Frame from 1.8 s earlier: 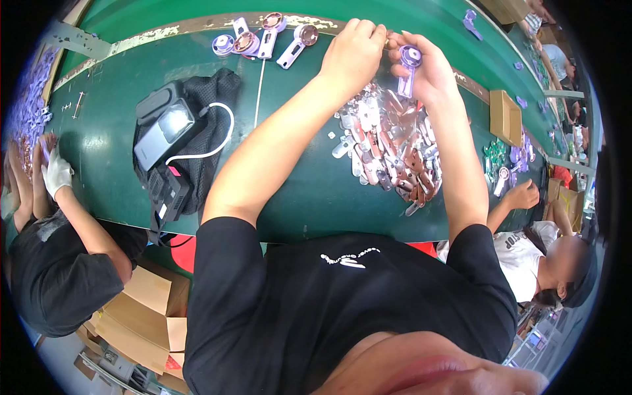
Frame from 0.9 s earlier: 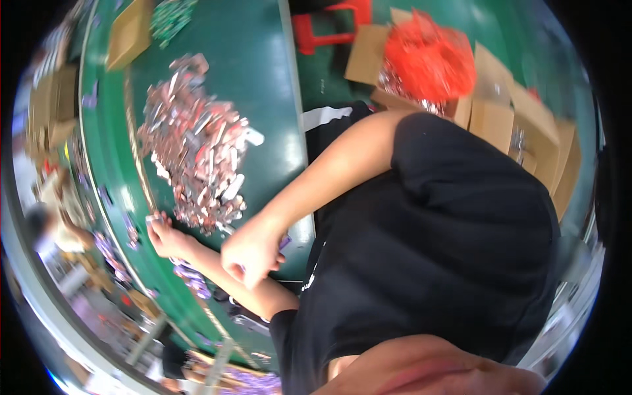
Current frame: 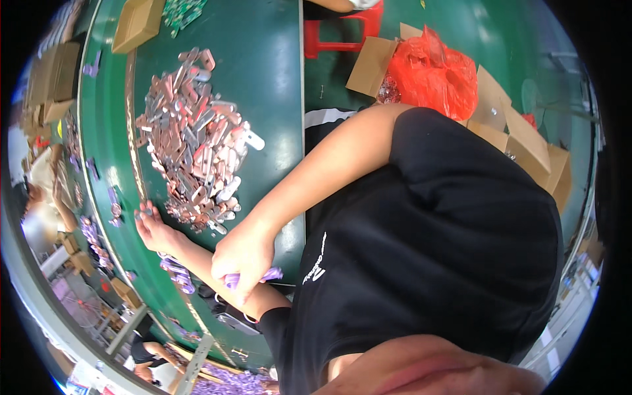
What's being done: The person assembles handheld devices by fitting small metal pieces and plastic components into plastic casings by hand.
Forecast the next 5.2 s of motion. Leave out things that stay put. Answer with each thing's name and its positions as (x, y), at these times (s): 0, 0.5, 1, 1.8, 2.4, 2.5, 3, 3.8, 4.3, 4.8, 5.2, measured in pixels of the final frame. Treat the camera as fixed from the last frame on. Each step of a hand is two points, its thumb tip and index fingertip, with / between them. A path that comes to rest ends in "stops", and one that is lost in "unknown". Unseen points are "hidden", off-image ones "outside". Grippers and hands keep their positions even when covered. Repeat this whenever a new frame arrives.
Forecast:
purple plastic fan casing: (252, 277) (237, 322) (118, 222) (133, 188) (132, 199) (130, 197) hidden hidden hidden hidden hidden
oblong metal cover plate: (147, 211) (144, 219) (146, 197) hidden hidden hidden hidden hidden hidden hidden hidden
left hand: (141, 214)/(138, 210) (141, 216)/(138, 211) (145, 202)/(142, 191) (137, 193)/(136, 177) (136, 190)/(136, 187) (134, 190)/(137, 186) (128, 200)/(127, 204) (160, 173)/(157, 174) (134, 208)/(131, 207) (129, 205)/(128, 204) (130, 202)/(132, 199)
right hand: (246, 303)/(238, 279) (235, 343)/(218, 326) (109, 227)/(101, 226) (121, 195)/(118, 195) (123, 205)/(118, 205) (123, 201)/(116, 202) (99, 169)/(93, 157) (119, 153)/(120, 148) (134, 187)/(138, 184) (166, 187)/(165, 186) (168, 192)/(166, 188)

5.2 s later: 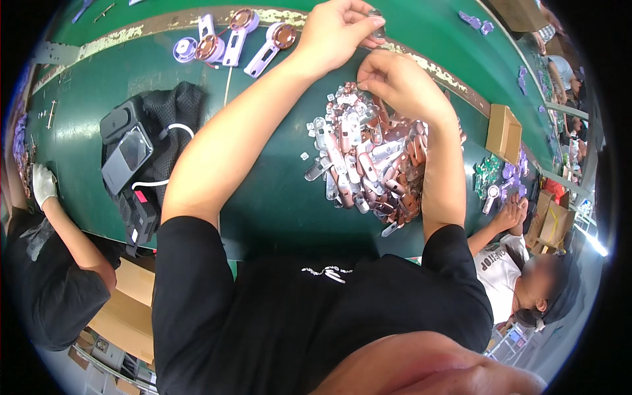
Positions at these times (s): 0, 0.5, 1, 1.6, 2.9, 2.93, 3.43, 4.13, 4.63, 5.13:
purple plastic fan casing: (270, 49) (270, 49) (270, 49) (269, 48) (420, 33) (421, 35) (394, 35) (408, 35) (395, 32) (415, 13)
oblong metal cover plate: (376, 24) (378, 30) (401, 25) hidden (392, 50) (392, 50) hidden hidden hidden hidden
left hand: (383, 20)/(378, 18) (378, 26)/(376, 26) (398, 22)/(390, 17) (397, 55)/(399, 42) (388, 34)/(396, 43) (388, 35)/(397, 44) (384, 37)/(396, 45) (407, 59)/(393, 49) (390, 47)/(384, 41) (389, 39)/(361, 10)
right hand: (367, 84)/(369, 80) (384, 32)/(385, 32) (404, 28)/(396, 20) (284, 17)/(326, 10) (428, 33)/(429, 6) (428, 33)/(429, 6) (405, 31)/(401, 9) (413, 40)/(407, 15) (401, 38)/(398, 10) (418, 20)/(432, 12)

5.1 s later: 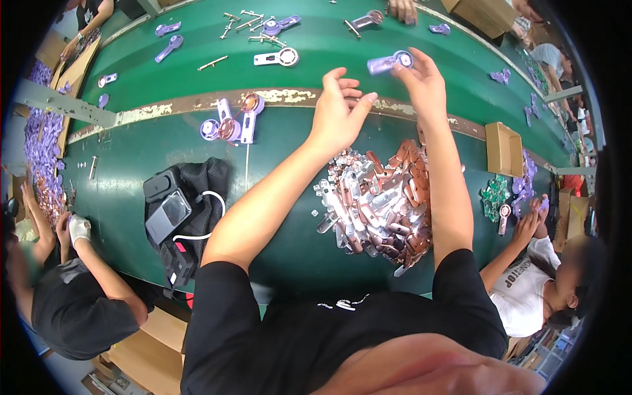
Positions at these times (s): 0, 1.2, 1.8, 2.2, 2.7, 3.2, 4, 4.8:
purple plastic fan casing: hidden (465, 126) (400, 152) (407, 145) (411, 133) (401, 133) (368, 137) hidden
oblong metal cover plate: hidden hidden (372, 150) (375, 148) hidden hidden hidden (376, 110)
left hand: (372, 95)/(345, 73) (352, 127)/(358, 118) (354, 138)/(353, 127) (367, 141)/(367, 128) (366, 138)/(364, 131) (349, 96)/(352, 92) (343, 85)/(347, 81) (371, 104)/(376, 107)
right hand: (395, 67)/(407, 54) (455, 92)/(449, 89) (383, 166)/(391, 159) (386, 152)/(390, 149) (389, 134)/(390, 130) (379, 138)/(378, 131) (351, 140)/(353, 136) (385, 116)/(387, 112)

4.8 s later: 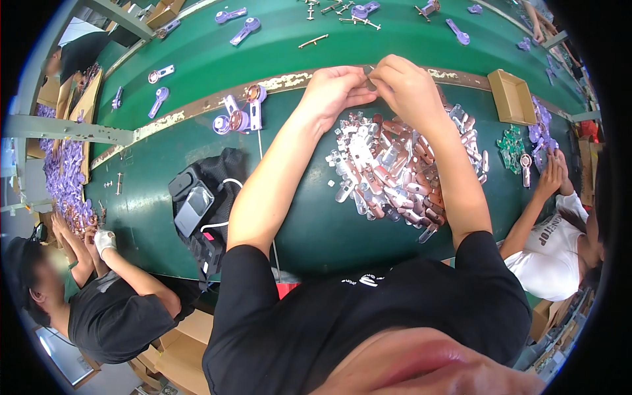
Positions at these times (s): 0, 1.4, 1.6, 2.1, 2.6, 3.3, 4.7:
purple plastic fan casing: hidden (418, 94) (415, 86) (405, 85) (395, 85) (358, 18) hidden
oblong metal cover plate: (369, 77) (365, 60) (377, 75) hidden hidden hidden hidden
left hand: (363, 73)/(370, 75) (357, 62)/(366, 57) (364, 64)/(379, 69) (386, 83)/(396, 91) (399, 98)/(396, 99) (357, 69)/(328, 50) (367, 83)/(362, 75)
right hand: (379, 81)/(380, 76) (396, 64)/(395, 52) (415, 57)/(404, 48) (395, 67)/(391, 58) (387, 73)/(383, 60) (386, 16)/(395, 3) (276, 16)/(277, 3)

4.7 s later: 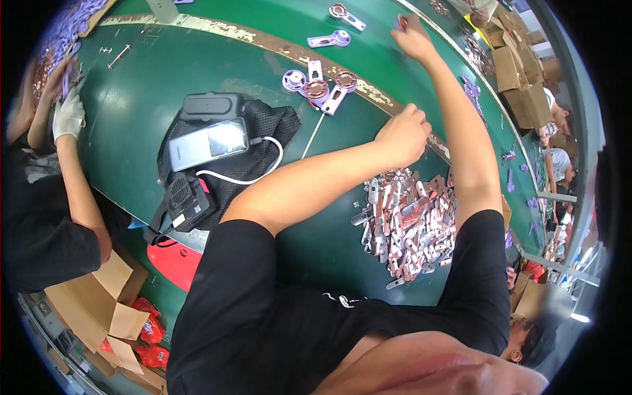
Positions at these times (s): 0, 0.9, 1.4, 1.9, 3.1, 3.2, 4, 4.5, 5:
purple fan casing with copper ring: (347, 16) (328, 39) (349, 100) (373, 105) (343, 103) stops
oblong metal cover plate: hidden hidden hidden hidden (422, 190) (439, 168) (425, 119) (432, 140) (433, 137)
left hand: (420, 143)/(421, 134) (432, 139)/(427, 132) (426, 136)/(424, 127) (427, 143)/(429, 135) (438, 140)/(432, 136) (446, 149)/(439, 147) (426, 122)/(431, 107) (426, 145)/(431, 137) (430, 141)/(434, 134)
right hand: (392, 33)/(398, 24) (340, 49)/(345, 32) (363, 100)/(360, 72) (380, 111)/(381, 79) (432, 184)/(436, 180) (443, 175)/(447, 172) (414, 164)/(413, 159) (433, 144)/(436, 141) (435, 142)/(434, 136)

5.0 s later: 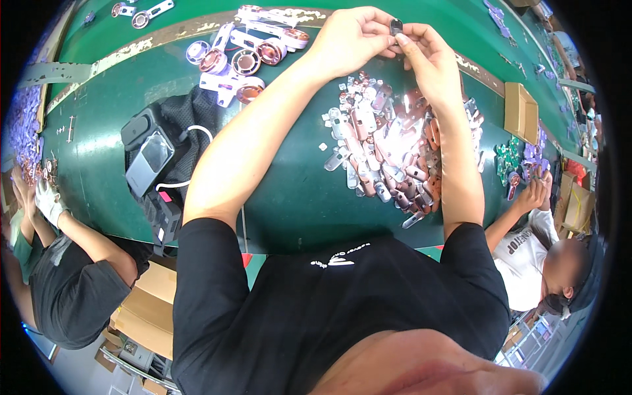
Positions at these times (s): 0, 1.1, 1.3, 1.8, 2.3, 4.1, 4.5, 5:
oblong metal cover plate: (396, 32) (399, 46) (391, 47) (409, 46) (391, 16) (389, 25) hidden hidden
left hand: (392, 38)/(396, 29) (393, 48)/(401, 36) (398, 61)/(400, 46) (411, 63)/(411, 57) (395, 9)/(399, 11) (380, 19)/(392, 19) (382, 19)/(396, 21) (398, 30)/(391, 28)
right hand: (401, 37)/(398, 31) (407, 44)/(405, 38) (409, 50)/(404, 44) (412, 49)/(409, 29) (393, 2)/outside outside outside outside

